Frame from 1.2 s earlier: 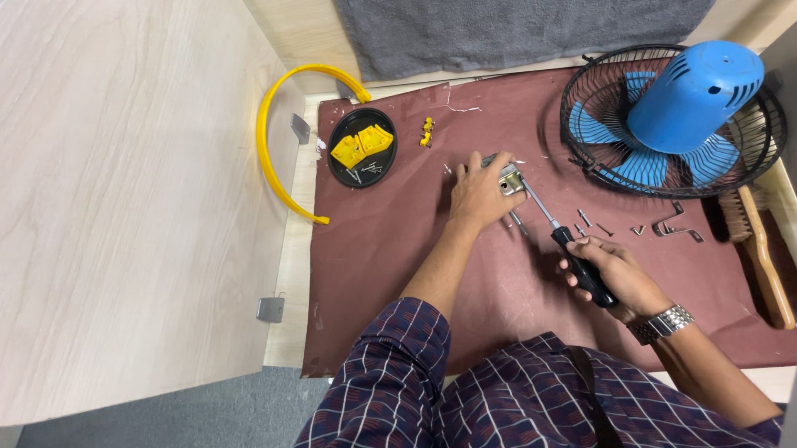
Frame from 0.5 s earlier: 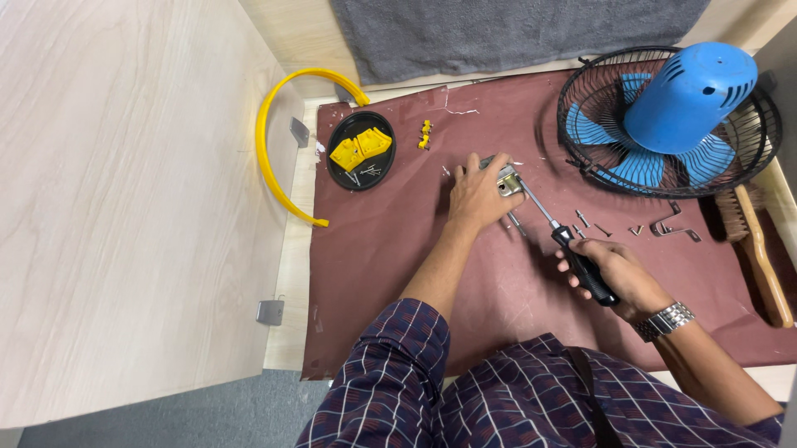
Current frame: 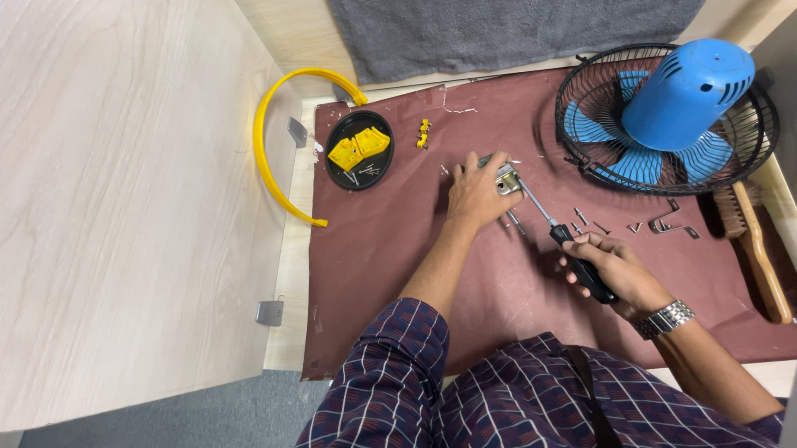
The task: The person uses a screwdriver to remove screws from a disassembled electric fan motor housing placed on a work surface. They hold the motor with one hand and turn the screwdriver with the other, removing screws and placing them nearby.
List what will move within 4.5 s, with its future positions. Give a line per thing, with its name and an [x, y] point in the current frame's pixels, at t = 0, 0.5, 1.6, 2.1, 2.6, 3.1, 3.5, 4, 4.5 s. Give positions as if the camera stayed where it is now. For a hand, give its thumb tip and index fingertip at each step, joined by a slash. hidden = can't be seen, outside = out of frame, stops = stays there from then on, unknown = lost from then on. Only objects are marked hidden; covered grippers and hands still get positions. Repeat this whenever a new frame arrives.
right hand: [570, 244]/[564, 252] [569, 242]/[563, 254] [571, 245]/[567, 252] [575, 242]/[566, 253] [584, 236]/[567, 252] [580, 238]/[562, 259] stops

